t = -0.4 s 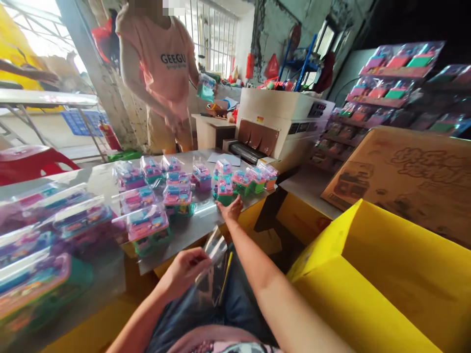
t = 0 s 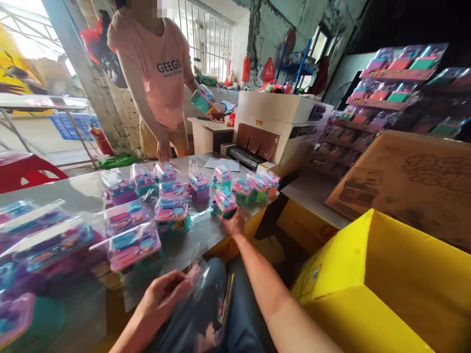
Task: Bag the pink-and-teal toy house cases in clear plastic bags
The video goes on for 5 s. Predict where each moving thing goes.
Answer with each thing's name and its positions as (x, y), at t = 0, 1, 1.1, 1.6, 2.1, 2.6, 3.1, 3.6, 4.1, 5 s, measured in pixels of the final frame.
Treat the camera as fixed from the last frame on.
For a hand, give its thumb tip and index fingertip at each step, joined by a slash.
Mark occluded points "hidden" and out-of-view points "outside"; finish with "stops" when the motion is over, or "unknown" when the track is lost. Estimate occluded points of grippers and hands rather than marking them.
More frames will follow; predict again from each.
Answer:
clear plastic bag: (205, 297) (211, 314) (220, 322) (176, 318) (155, 317) (184, 332) (199, 319) (201, 312) (206, 294) (207, 268)
left hand: (191, 283)/(189, 291) (212, 284)/(208, 289) (208, 284)/(208, 291) (103, 332)/(106, 332) (140, 317)/(146, 317) (182, 306)/(177, 312) (184, 275)/(186, 280) (174, 280)/(177, 289) (190, 313)/(204, 279) (216, 266)/(224, 249)
right hand: (219, 215)/(233, 206) (230, 281)/(229, 275) (231, 276)/(238, 278) (227, 279)/(230, 276) (225, 314)/(219, 309) (187, 330)/(185, 300) (211, 282)/(213, 282) (221, 276)/(220, 278) (217, 253)/(223, 256) (211, 251)/(214, 245)

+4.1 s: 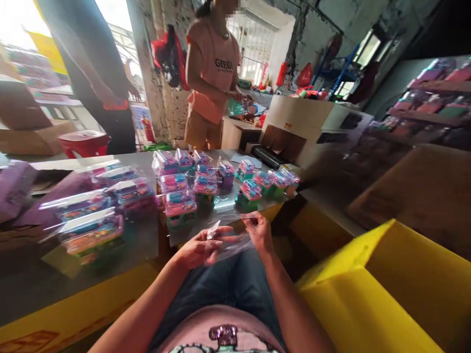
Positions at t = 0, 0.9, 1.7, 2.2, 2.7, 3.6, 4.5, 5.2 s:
clear plastic bag: (232, 240) (230, 232) (222, 210) (225, 210) (233, 201) (248, 200) (252, 196) (252, 194)
left hand: (222, 245)/(232, 230) (240, 227)/(246, 219) (237, 211)/(238, 188) (237, 199)/(239, 192) (237, 192)/(240, 191) (220, 206)/(223, 207) (246, 183)/(248, 189) (240, 193)/(243, 193)
right hand: (242, 217)/(245, 222) (234, 219)/(237, 218) (256, 198)/(268, 185) (253, 197)/(256, 181) (248, 189)/(246, 186) (264, 190)/(258, 185) (273, 200)/(269, 195) (267, 207)/(264, 202)

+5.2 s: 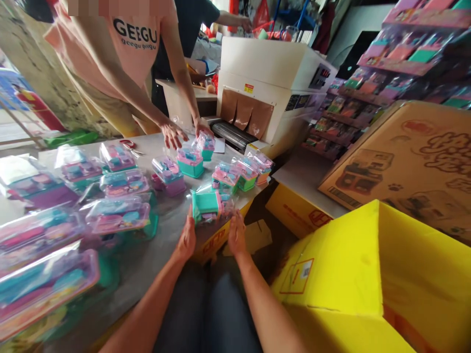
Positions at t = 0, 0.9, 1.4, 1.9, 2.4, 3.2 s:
pink-and-teal toy house case: (211, 205) (204, 217) (202, 218) (201, 217) (200, 197) (193, 192)
clear plastic bag: (211, 205) (204, 214) (201, 215) (200, 214) (199, 195) (193, 190)
left hand: (187, 218)/(196, 207) (189, 223)/(192, 221) (171, 218)/(190, 217) (194, 220)/(184, 198) (202, 202)/(203, 179) (169, 190)/(183, 170)
right hand: (234, 222)/(231, 211) (220, 202)/(224, 204) (220, 199)/(221, 206) (218, 206)/(219, 211) (225, 205)/(227, 206) (216, 330)/(202, 299)

